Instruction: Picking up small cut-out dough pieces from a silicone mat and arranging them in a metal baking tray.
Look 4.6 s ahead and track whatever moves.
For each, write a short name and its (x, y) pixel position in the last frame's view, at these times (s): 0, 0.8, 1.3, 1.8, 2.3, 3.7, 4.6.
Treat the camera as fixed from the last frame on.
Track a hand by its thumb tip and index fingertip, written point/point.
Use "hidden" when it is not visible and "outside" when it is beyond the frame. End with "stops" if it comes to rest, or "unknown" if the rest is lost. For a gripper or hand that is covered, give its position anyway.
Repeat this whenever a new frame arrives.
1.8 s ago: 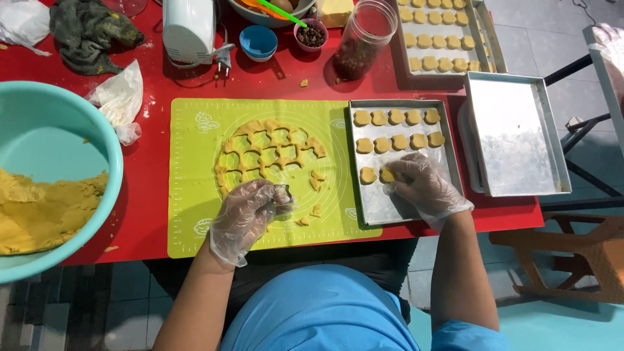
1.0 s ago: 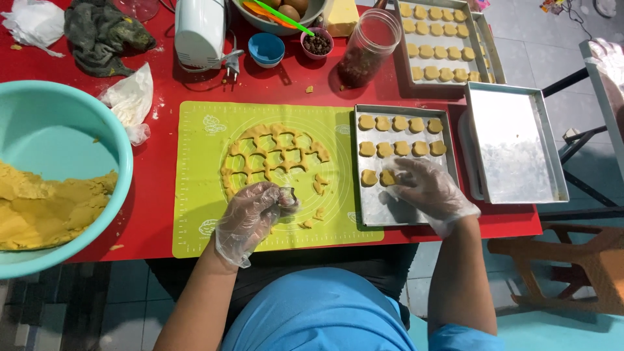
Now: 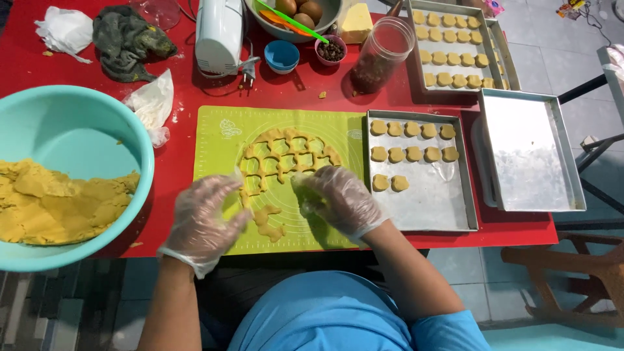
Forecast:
small lump of yellow dough scraps: (268, 223) hidden hidden (308, 197) hidden (307, 197) (304, 200)
left hand: (250, 210)/(242, 188) (250, 229)/(249, 191) (245, 231)/(247, 191) (246, 230)/(247, 194) (249, 230)/(249, 191) (307, 220)/(295, 188) (306, 209)/(303, 197)
right hand: (309, 206)/(306, 188) (244, 218)/(253, 212) (256, 237)/(265, 241) (304, 196)/(299, 190) (309, 200)/(302, 196) (312, 202)/(308, 191) (309, 206)/(307, 182)

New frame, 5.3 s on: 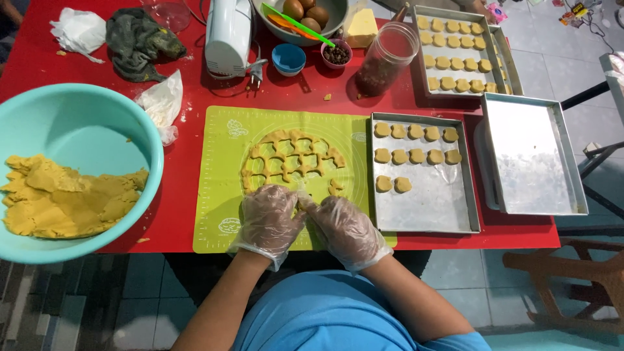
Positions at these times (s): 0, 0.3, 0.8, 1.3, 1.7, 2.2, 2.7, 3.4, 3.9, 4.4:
left hand: (307, 212)/(295, 200) (305, 212)/(293, 203) (308, 210)/(294, 207) (306, 211)/(295, 199) (301, 214)/(304, 194) (315, 205)/(303, 198) (318, 216)/(305, 207) (310, 221)/(308, 207) (302, 214)/(302, 198) (300, 211)/(301, 199)
right hand: (316, 222)/(312, 211) (310, 215)/(309, 213) (305, 213)/(305, 201) (308, 214)/(310, 216) (315, 208)/(306, 190) (313, 207)/(306, 194) (314, 206)/(307, 194) (313, 210)/(309, 202) (315, 209)/(305, 193) (304, 212)/(295, 200)

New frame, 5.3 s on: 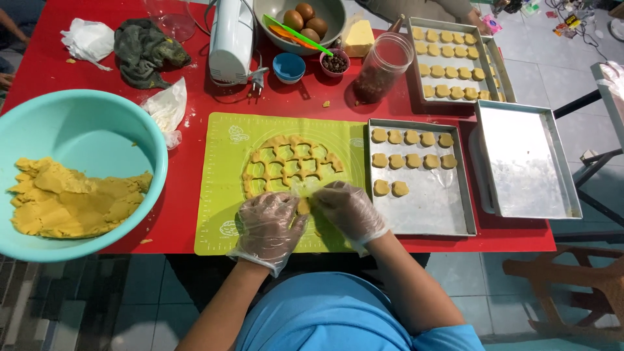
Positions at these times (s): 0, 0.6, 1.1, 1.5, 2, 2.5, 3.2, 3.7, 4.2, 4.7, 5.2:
right hand: (312, 205)/(310, 205) (317, 206)/(314, 189) (305, 203)/(303, 202) (308, 215)/(308, 199) (304, 218)/(308, 210) (309, 214)/(306, 197) (310, 216)/(307, 205) (305, 218)/(298, 201) (302, 223)/(294, 207) (307, 223)/(305, 185) (309, 224)/(303, 188)

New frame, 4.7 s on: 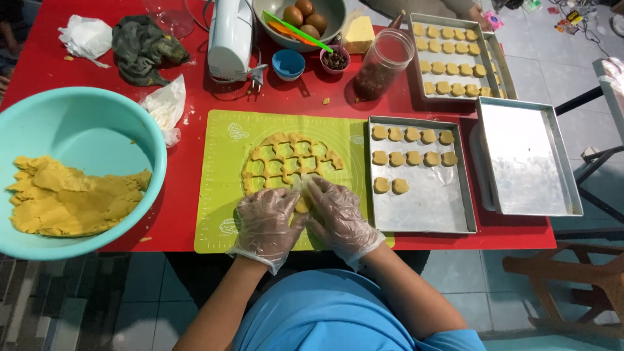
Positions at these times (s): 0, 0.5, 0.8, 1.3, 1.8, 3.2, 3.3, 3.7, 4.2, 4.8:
left hand: (304, 216)/(296, 196) (304, 217)/(299, 197) (304, 215)/(300, 200) (303, 216)/(299, 202) (303, 214)/(295, 211) (291, 219)/(294, 195) (292, 217)/(297, 195) (291, 215)/(294, 194) (319, 233)/(311, 196) (314, 235)/(309, 208)
right hand: (308, 221)/(305, 183) (309, 222)/(303, 186) (306, 219)/(299, 195) (310, 215)/(305, 209) (311, 213)/(307, 191) (299, 222)/(306, 194) (301, 218)/(305, 199) (310, 214)/(306, 200) (331, 205)/(320, 185) (328, 207)/(317, 188)

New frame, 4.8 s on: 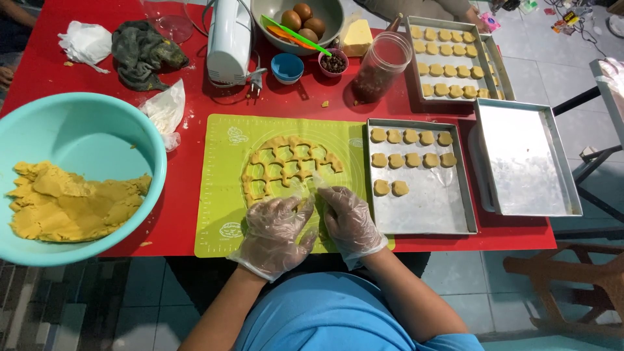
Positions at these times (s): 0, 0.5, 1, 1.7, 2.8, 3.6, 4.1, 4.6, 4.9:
left hand: (314, 237)/(308, 210) (310, 233)/(303, 202) (306, 226)/(294, 197) (301, 219)/(294, 208) (302, 220)/(299, 202) (302, 215)/(296, 204) stops
right hand: (328, 209)/(316, 190) (326, 211)/(316, 191) (311, 217)/(300, 198) (306, 220)/(294, 202) (310, 224)/(302, 197) (303, 217)/(297, 201) (315, 216)/(310, 198) (314, 216)/(312, 202) (314, 217)/(315, 212)

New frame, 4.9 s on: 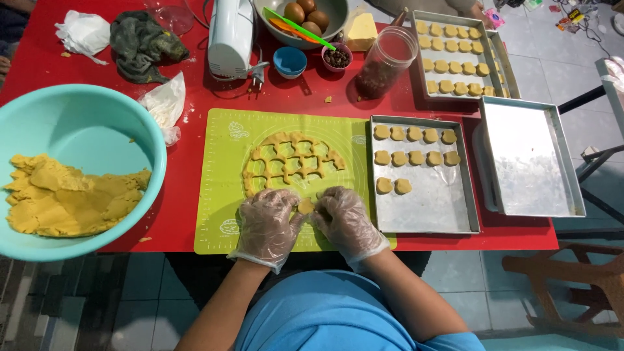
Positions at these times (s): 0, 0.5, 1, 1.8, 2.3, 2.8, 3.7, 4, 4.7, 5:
small lump of yellow dough scraps: (306, 206) (307, 208) (307, 208) (307, 208) (304, 209) hidden hidden hidden (303, 207) (310, 219)
left hand: (302, 216)/(296, 205) (311, 224)/(303, 204) (314, 228)/(308, 206) (308, 228)/(304, 198) (307, 219)/(302, 199) (305, 222)/(301, 211) (298, 225)/(300, 211) (301, 221)/(301, 207) (299, 213)/(297, 196) (295, 204)/(296, 191)
right hand: (315, 215)/(316, 210) (316, 221)/(318, 200) (320, 216)/(312, 207) (318, 209)/(313, 192) (309, 212)/(299, 192) (313, 214)/(308, 202) (329, 202)/(321, 195) (333, 199)/(326, 191) (305, 222)/(301, 198) (311, 220)/(309, 202)

